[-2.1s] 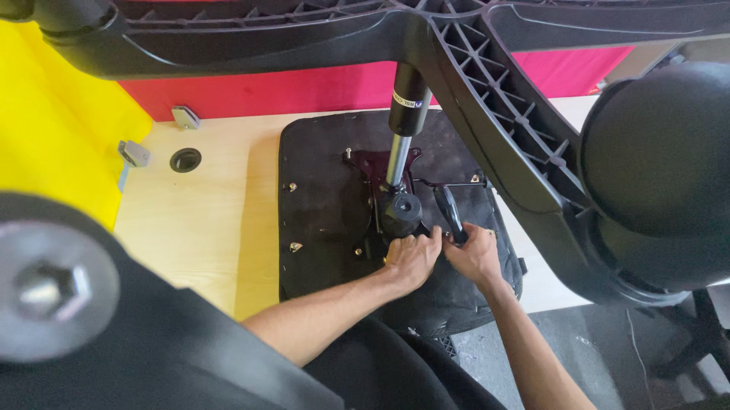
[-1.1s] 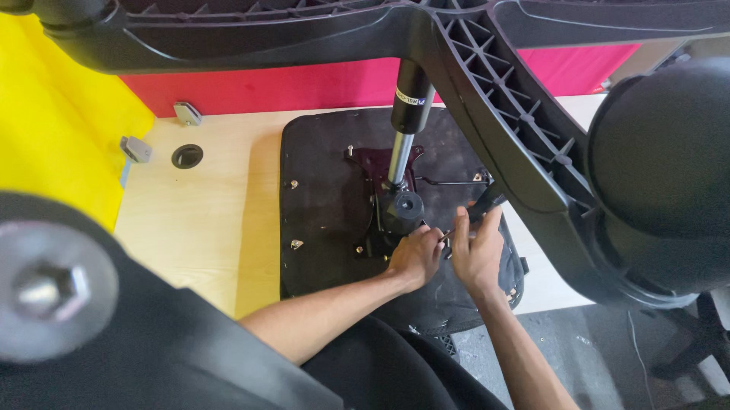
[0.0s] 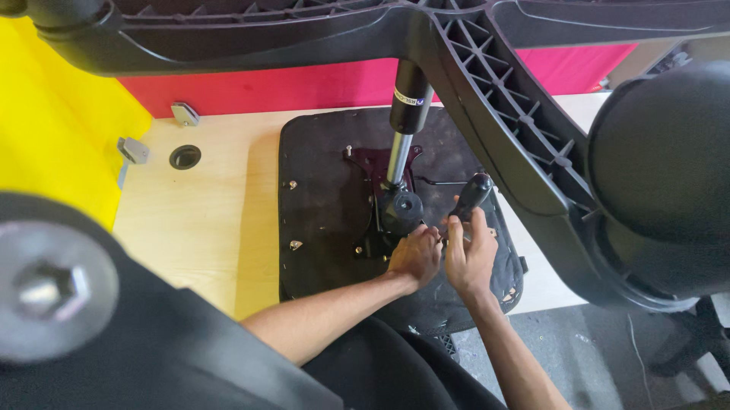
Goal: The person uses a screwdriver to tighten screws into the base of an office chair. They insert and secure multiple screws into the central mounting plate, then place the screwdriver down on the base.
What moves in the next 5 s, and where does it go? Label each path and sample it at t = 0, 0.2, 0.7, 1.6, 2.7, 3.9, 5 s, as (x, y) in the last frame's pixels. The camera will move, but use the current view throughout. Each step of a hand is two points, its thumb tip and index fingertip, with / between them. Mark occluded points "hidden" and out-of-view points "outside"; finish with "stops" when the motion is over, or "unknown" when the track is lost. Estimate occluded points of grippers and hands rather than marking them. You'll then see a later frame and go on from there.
black-handled screwdriver: (467, 204) (465, 202) (475, 203) (458, 219) (459, 217) (479, 210) (465, 203)
right hand: (453, 215)/(457, 203) (449, 213)/(460, 210) (461, 218)/(471, 225) (444, 241)/(450, 236) (444, 238)/(455, 238) (459, 210)/(460, 213) (449, 211)/(450, 207)

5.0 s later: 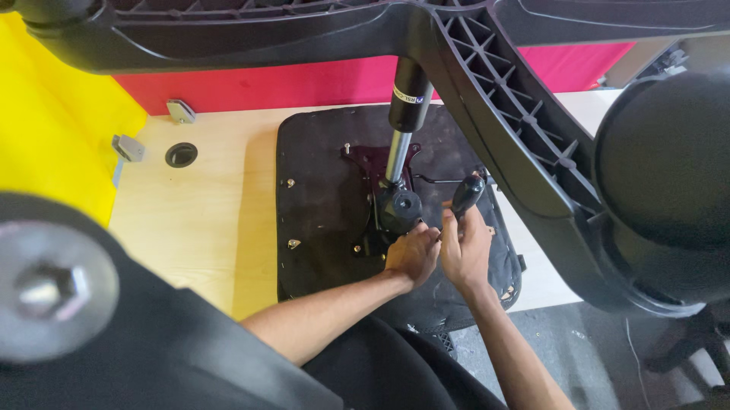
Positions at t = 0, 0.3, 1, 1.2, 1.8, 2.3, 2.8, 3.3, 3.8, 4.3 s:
black-handled screwdriver: (463, 202) (463, 201) (466, 204) (471, 201) (455, 216) (460, 216) (459, 216) (452, 227) (397, 223) (376, 225)
left hand: (442, 242)/(438, 241) (441, 239)/(437, 239) (439, 243)/(433, 245) (438, 241)/(436, 243) (437, 244)/(432, 235) (433, 248)/(431, 237) (432, 238)/(431, 241) (413, 256)/(420, 253) (359, 256)/(357, 244) (357, 251)/(351, 247)
right hand: (448, 210)/(448, 206) (444, 212)/(456, 212) (443, 212)/(465, 217) (452, 206)/(466, 210) (443, 236)/(454, 237) (442, 237)/(455, 241) (444, 241)/(455, 242) (435, 234)/(454, 252) (373, 217)/(381, 225) (347, 220)/(358, 230)

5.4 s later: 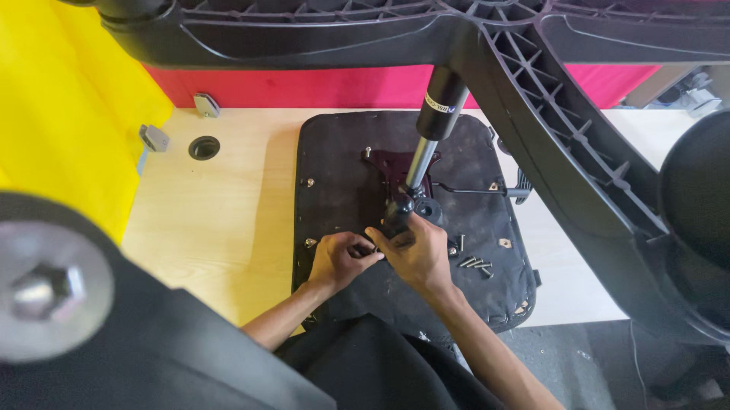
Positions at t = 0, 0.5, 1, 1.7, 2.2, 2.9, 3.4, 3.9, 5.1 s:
black-handled screwdriver: (394, 221) (390, 215) (393, 218) (387, 224) (384, 226) (382, 236) (390, 232) stops
right hand: (372, 233)/(390, 227) (376, 231)/(384, 222) (375, 232)/(382, 214) (373, 238)/(375, 227) (366, 230)/(374, 231) (376, 256)/(389, 260) (376, 252)/(379, 246) (382, 255)/(380, 246) (389, 250)/(393, 257)

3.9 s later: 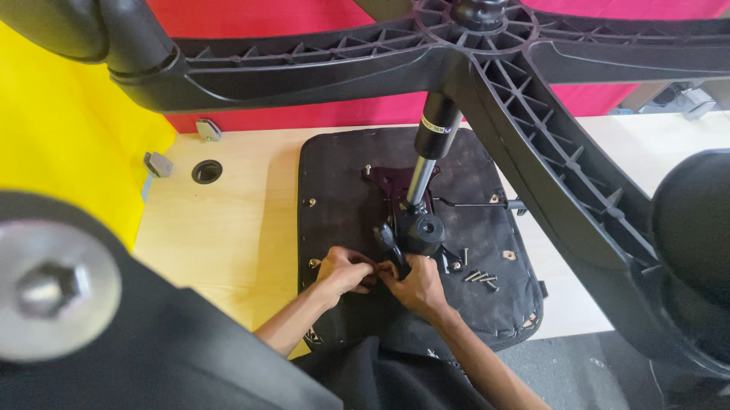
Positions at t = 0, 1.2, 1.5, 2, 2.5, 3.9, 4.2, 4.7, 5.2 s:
black-handled screwdriver: (391, 251) (392, 250) (387, 241) (390, 236) (393, 236) (382, 235) (376, 235) (372, 253) (374, 251)
right hand: (383, 273)/(381, 264) (390, 267)/(394, 274) (378, 257)/(384, 253) (373, 250)/(380, 245) (375, 246)/(380, 239) (371, 251)/(371, 237) (366, 250)/(371, 239) (384, 274)/(387, 270) (386, 274)/(390, 267)

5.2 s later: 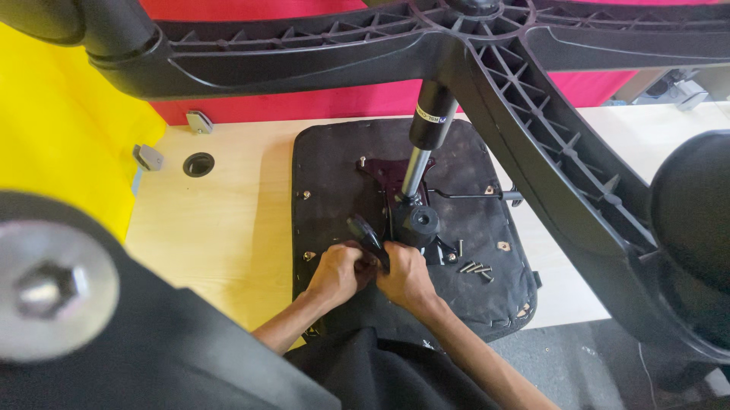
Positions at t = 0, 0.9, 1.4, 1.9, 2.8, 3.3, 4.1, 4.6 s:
black-handled screwdriver: (370, 243) (384, 221) (405, 231) (397, 235) (380, 232) (315, 216) (294, 226) (301, 221)
left hand: (372, 268)/(369, 264) (374, 272)/(371, 248) (378, 268)/(365, 261) (372, 268)/(368, 263) (374, 267)/(366, 262) (313, 256)/(306, 248) (308, 258)/(300, 254) (305, 257)/(300, 256)
right hand: (382, 266)/(385, 258) (377, 237)/(389, 251) (379, 233)/(389, 230) (372, 242)/(380, 237) (356, 238)/(374, 235) (301, 230)/(308, 202) (291, 247)/(297, 230) (293, 245)/(294, 231)

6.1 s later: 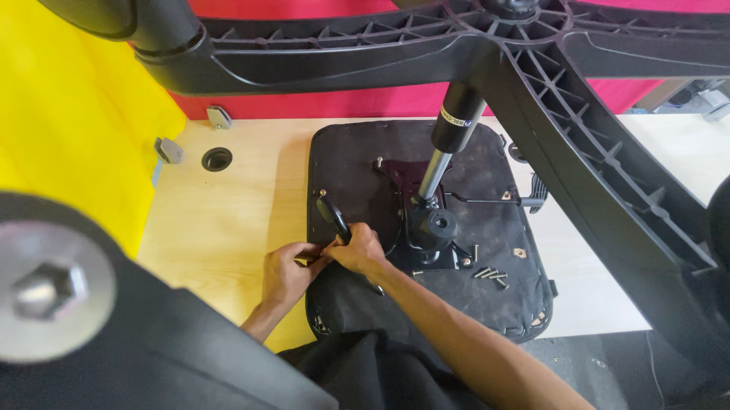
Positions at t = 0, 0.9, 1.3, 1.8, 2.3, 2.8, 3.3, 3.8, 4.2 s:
black-handled screwdriver: (335, 221) (319, 221) (318, 222) (312, 213) (310, 222) (318, 231) (325, 217) (322, 210) (315, 211)
right hand: (327, 252)/(338, 249) (300, 230)/(317, 224) (297, 233)/(320, 230) (311, 233)/(316, 228) (294, 238)/(315, 226) (307, 244)/(309, 236) (308, 232)/(320, 229) (314, 232)/(316, 224) (311, 233)/(326, 232)

